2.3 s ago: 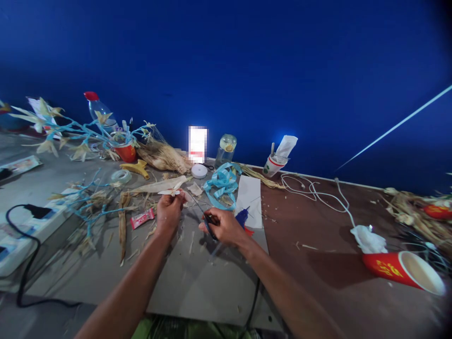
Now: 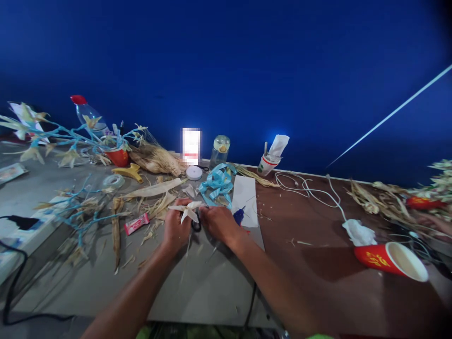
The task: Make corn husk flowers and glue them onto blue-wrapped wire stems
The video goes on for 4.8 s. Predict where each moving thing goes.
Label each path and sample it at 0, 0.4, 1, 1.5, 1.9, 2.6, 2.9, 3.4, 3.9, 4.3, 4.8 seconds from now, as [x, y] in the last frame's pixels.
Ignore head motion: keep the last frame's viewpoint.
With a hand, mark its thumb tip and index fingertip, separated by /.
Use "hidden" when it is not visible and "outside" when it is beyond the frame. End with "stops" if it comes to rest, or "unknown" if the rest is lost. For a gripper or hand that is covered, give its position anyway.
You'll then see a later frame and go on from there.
corn husk flower: [189, 210] [190, 211] [191, 209] [198, 217] [203, 207] [210, 221] [213, 223] [214, 224] [212, 227] [206, 223] [200, 210]
blue hot glue gun: [237, 220] [237, 220] [237, 220] [237, 220] [237, 220] [237, 220] [237, 220] [237, 220] [237, 220] [237, 220] [236, 236]
left hand: [195, 210]/[194, 206] [195, 212]/[196, 207] [200, 208]/[198, 207] [202, 219]/[211, 215] [201, 212]/[204, 207] [208, 220]/[208, 223] [209, 224]/[213, 220] [210, 223]/[214, 223] [208, 223]/[209, 228] [204, 220]/[205, 225] [202, 215]/[200, 214]
right hand: [203, 216]/[202, 214] [203, 218]/[199, 213] [205, 202]/[206, 205] [212, 212]/[214, 215] [212, 204]/[213, 208] [219, 206]/[219, 210] [219, 211]/[220, 216] [218, 217]/[218, 221] [217, 216]/[218, 221] [218, 208]/[221, 212] [231, 223]/[232, 220]

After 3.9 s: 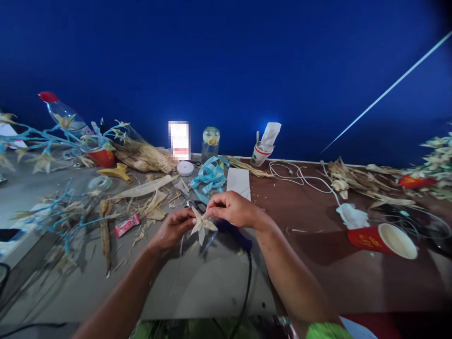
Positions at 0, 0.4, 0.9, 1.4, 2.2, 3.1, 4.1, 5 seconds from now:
corn husk flower: [202, 224] [196, 221] [189, 208] [188, 205] stops
blue hot glue gun: [230, 230] [230, 230] [227, 229] [229, 223] [222, 210] [221, 210] [219, 214] [220, 214]
left hand: [197, 220]/[200, 225] [193, 218]/[195, 222] [191, 212]/[189, 212] [187, 211]/[186, 207] [187, 211]/[185, 209] stops
right hand: [206, 212]/[208, 217] [206, 204]/[211, 208] [222, 218]/[224, 215] [234, 235]/[235, 225] [227, 225]/[218, 221] [225, 225]/[218, 223] [222, 228]/[218, 223] [222, 228]/[218, 222]

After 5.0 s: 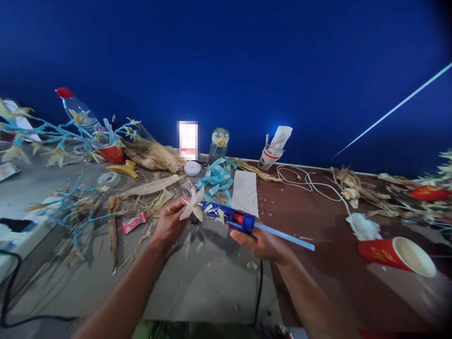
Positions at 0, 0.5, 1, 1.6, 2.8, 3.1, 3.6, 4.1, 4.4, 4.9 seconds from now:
corn husk flower: [193, 205] [192, 204] [191, 204] [190, 204] [190, 201] [189, 201] [185, 196] [190, 198] [188, 196] [187, 194]
blue hot glue gun: [230, 218] [228, 218] [229, 218] [227, 219] [238, 212] [230, 218] [232, 224] [236, 226] stops
left hand: [195, 209]/[193, 210] [195, 208]/[193, 207] [195, 209]/[193, 207] [194, 209]/[192, 205] [193, 206]/[189, 204] [193, 207]/[189, 205] [186, 204]/[185, 201] [186, 203]/[189, 201] stops
right hand: [231, 232]/[226, 225] [230, 232]/[225, 224] [230, 232]/[225, 224] [229, 235]/[225, 225] [234, 229]/[235, 220] [236, 229]/[237, 219] [237, 232]/[239, 220] [196, 208]/[186, 202] [194, 214]/[185, 204] [189, 221]/[184, 201]

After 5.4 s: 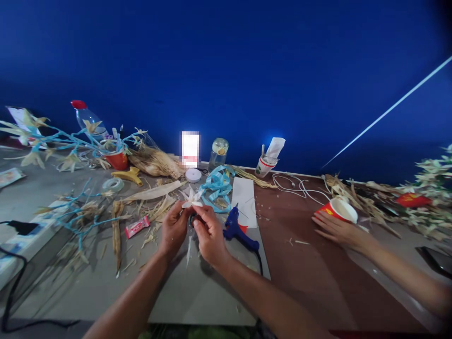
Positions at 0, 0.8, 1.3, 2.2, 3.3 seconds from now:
corn husk flower: [192, 201] [195, 205] [198, 205] [202, 211] [205, 208]
left hand: [191, 207]/[194, 210] [198, 212]/[198, 212] [200, 212]/[200, 216] stops
right hand: [197, 222]/[190, 206] [201, 210]/[197, 209] [201, 210]/[202, 212] [198, 213]/[198, 209] [199, 214]/[199, 210]

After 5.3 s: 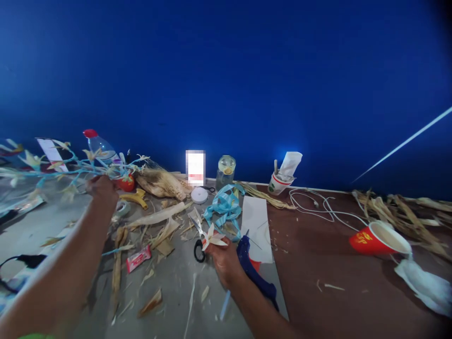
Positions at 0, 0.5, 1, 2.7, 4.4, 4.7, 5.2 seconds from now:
corn husk flower: [211, 239] [211, 239] [208, 241] [209, 237] [207, 241] [209, 237] [215, 230]
blue-wrapped wire stem with husk flowers: hidden hidden [127, 151] [190, 180] [333, 216] stops
right hand: [202, 244]/[207, 242] [201, 247]/[208, 242] [198, 250]/[205, 247] [204, 243]/[208, 244] [200, 245]/[204, 245] [203, 245]/[209, 242] [209, 237]/[211, 238]

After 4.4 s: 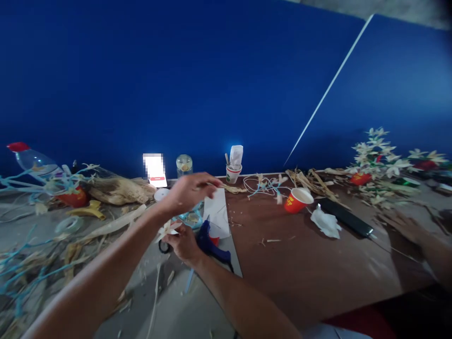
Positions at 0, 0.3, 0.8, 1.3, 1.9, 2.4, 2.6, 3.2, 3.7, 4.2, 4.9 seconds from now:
corn husk flower: [168, 231] [169, 226] [175, 220] [173, 220] [172, 219] [172, 219] [172, 220] [168, 220] [170, 221] [155, 218] [140, 215]
left hand: [213, 187]/[218, 184] [135, 195]/[140, 197] [165, 226]/[168, 224] [173, 233]/[174, 237] [173, 233]/[173, 239] [174, 232]/[175, 239] [175, 233]/[175, 239] [171, 230]/[171, 235] [172, 231]/[173, 236] [162, 227]/[163, 228] [146, 222]/[149, 224]
right hand: [161, 234]/[166, 235] [164, 233]/[170, 231] [169, 226]/[173, 228] [168, 228]/[173, 227] [167, 228]/[173, 230] [169, 225]/[167, 229] [170, 225]/[170, 231] [170, 226]/[171, 220] [171, 224]/[174, 226] [171, 224]/[172, 219] [186, 205]/[185, 201]

